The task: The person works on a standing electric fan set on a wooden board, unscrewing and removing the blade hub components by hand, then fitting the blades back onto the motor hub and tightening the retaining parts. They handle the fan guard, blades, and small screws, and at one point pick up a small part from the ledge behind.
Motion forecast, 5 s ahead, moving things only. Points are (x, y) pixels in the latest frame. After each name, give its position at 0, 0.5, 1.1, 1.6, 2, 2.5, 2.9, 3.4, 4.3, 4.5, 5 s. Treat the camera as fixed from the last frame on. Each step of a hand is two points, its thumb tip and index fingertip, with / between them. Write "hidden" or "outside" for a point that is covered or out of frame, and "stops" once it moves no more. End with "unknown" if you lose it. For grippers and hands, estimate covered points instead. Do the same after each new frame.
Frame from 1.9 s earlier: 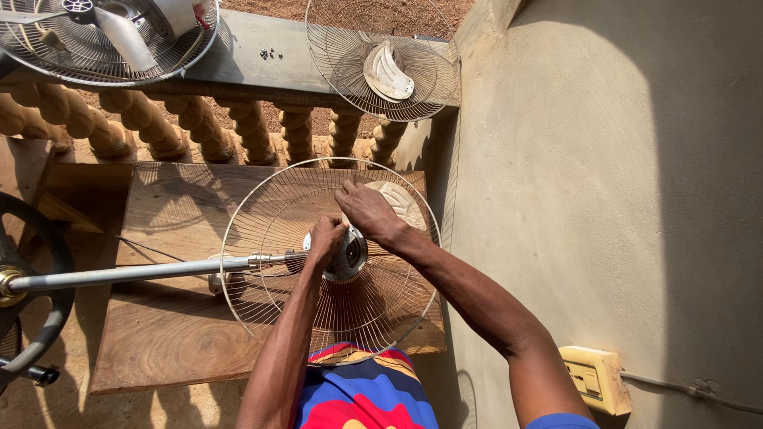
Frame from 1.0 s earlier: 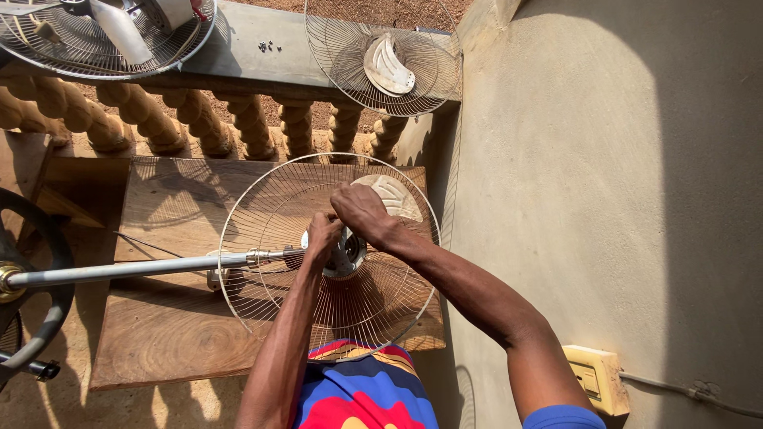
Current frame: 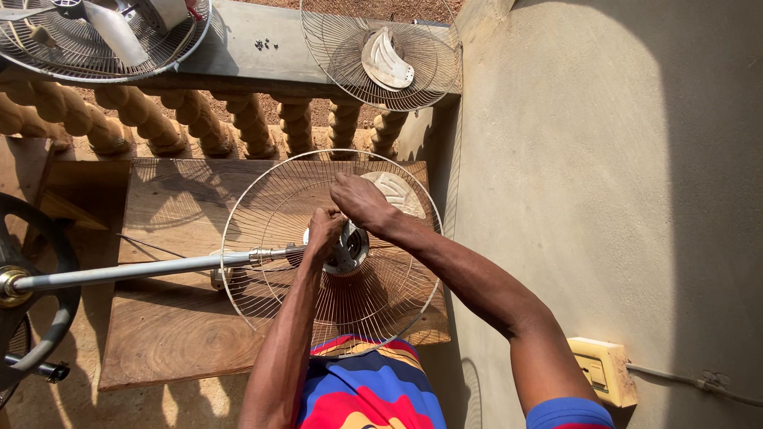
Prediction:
white curved fan blade: (386, 195) (386, 195) (384, 191) (364, 190) stops
right hand: (341, 197)/(346, 196) (340, 199)/(346, 199) (353, 185)/(357, 195) (372, 209)/(380, 206) (369, 210)/(378, 207) (370, 207)/(378, 206) (364, 201)/(367, 195) (355, 206)/(352, 201) (353, 201)/(359, 197) (358, 205)/(359, 200) (354, 200)/(359, 200)

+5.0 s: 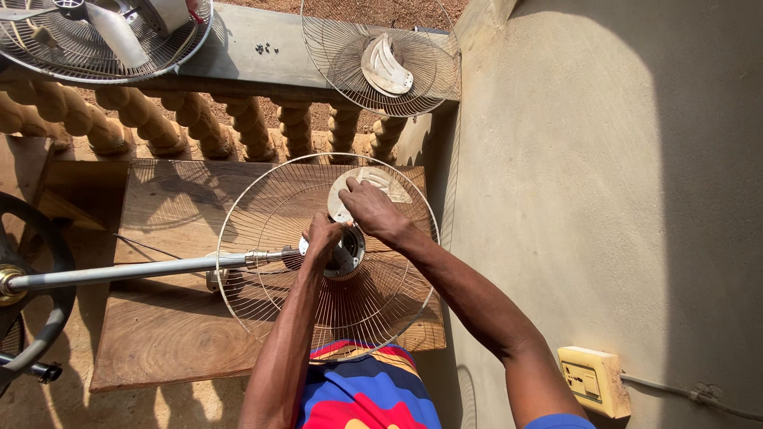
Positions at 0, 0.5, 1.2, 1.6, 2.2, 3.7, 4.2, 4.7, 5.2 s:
white curved fan blade: (364, 189) (363, 189) (341, 184) (291, 201) (273, 225) (310, 197) stops
white curved fan blade: (387, 67) (387, 67) (387, 67) (387, 67) (387, 67) (387, 67) (387, 67) (400, 92) (395, 78)
black-handled screwdriver: hidden hidden (392, 196) (445, 271) (411, 303) hidden (407, 258) stops
three-armed metal blade hub: (340, 249) (339, 248) (336, 241) (327, 250) (325, 254) hidden hidden hidden (341, 263)
left hand: (349, 224)/(343, 224) (349, 221)/(342, 225) (333, 212)/(311, 208) (297, 237)/(278, 238) (254, 258)/(228, 257) (285, 80)/(281, 72) (244, 70)/(240, 66) (316, 126)/(317, 129) (287, 154)/(288, 157)
right hand: (351, 204)/(355, 204) (349, 198)/(356, 202) (384, 187)/(388, 188) (445, 266)/(442, 265) (412, 280)/(413, 270) (288, 78)/(294, 76) (297, 101)/(292, 97) (411, 115)/(438, 117) (427, 92)/(429, 95)

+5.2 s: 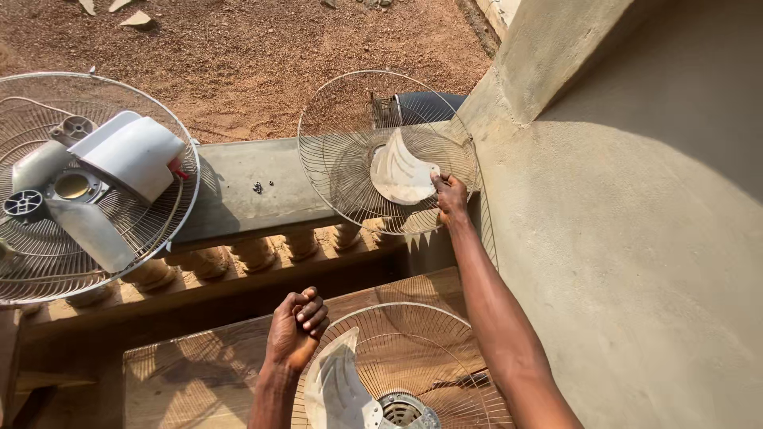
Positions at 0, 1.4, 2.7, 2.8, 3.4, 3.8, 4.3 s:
white curved fan blade: (401, 170) (462, 426) (451, 411) (449, 409) (447, 409) (449, 414) (451, 416)
three-armed metal blade hub: (399, 423) (379, 389) (373, 379) (372, 379) (373, 378) (374, 379) (378, 389)
left hand: (307, 295)/(309, 298) (398, 394)/(407, 405) (387, 380)/(393, 391) (385, 380)/(394, 386) (383, 379)/(392, 386) (385, 380)/(392, 387) (404, 381)/(405, 396)
right hand: (434, 174)/(436, 175) (456, 388)/(450, 389) (454, 376)/(451, 367) (452, 374)/(451, 365) (449, 377)/(451, 367) (451, 381)/(455, 370) (448, 376)/(458, 364)

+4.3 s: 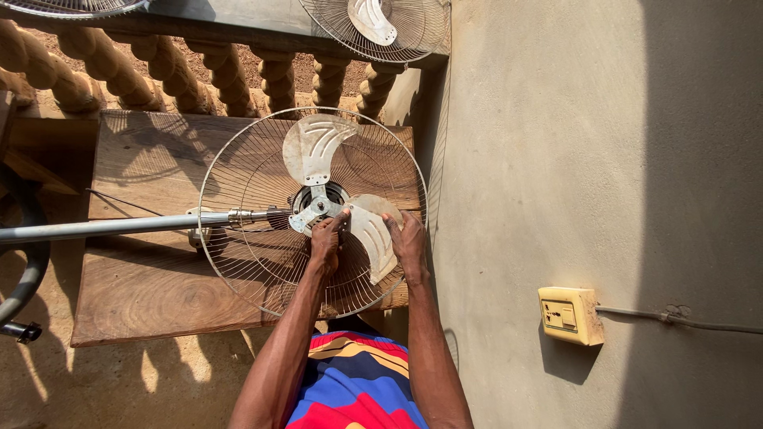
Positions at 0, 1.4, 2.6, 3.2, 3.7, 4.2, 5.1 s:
white curved fan blade: (374, 232) (369, 234) (368, 235) (373, 240) (374, 238) (373, 242) (367, 246)
left hand: (345, 213)/(344, 227) (345, 215)/(341, 227) (347, 210)/(345, 227) (344, 213)/(346, 226) (343, 212)/(346, 225) (339, 214)/(340, 225) (321, 226)/(330, 229)
right hand: (383, 215)/(396, 217) (368, 221)/(384, 194) (369, 199)/(368, 193) (353, 209)/(355, 203) (350, 208)/(354, 201) (350, 204)/(352, 193) (341, 212)/(348, 205)

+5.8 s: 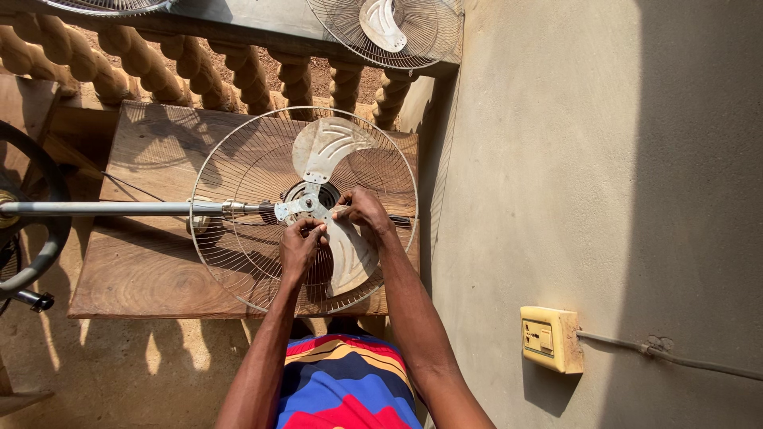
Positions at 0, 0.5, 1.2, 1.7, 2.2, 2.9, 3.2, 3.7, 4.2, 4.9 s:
left hand: (320, 228)/(321, 228) (321, 229)/(318, 224) (308, 228)/(310, 224) (302, 224)/(306, 217) (282, 153)/(287, 155) (282, 27)/(278, 18) (291, 35)/(287, 33) (268, 52)/(266, 53) (240, 195)/(242, 195) (332, 229)/(329, 244)
right hand: (332, 218)/(339, 211) (330, 215)/(337, 210) (343, 200)/(349, 200) (339, 187)/(341, 185) (276, 134)/(279, 135) (302, 41)/(307, 34) (298, 37)/(304, 35) (302, 65)/(306, 66) (381, 195)/(383, 189) (358, 220)/(356, 217)

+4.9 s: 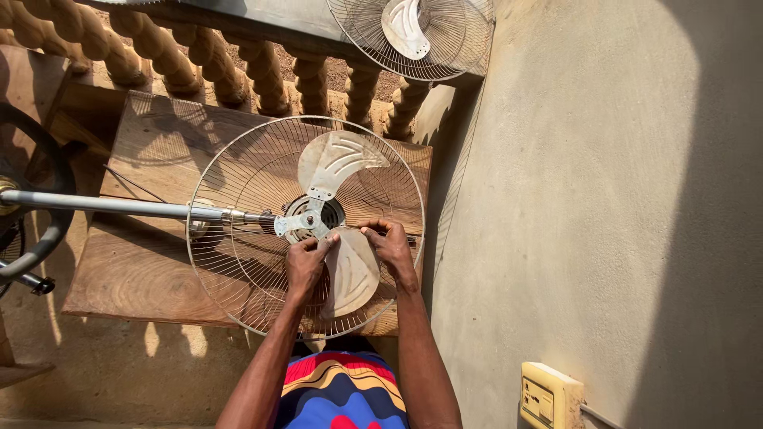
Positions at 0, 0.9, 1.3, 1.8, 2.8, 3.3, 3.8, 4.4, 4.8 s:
white curved fan blade: (352, 269) (300, 280) stops
left hand: (334, 238)/(330, 251) (320, 247)/(316, 244) stops
right hand: (362, 230)/(360, 226) (329, 256)/(327, 247) (334, 252)/(331, 245) stops

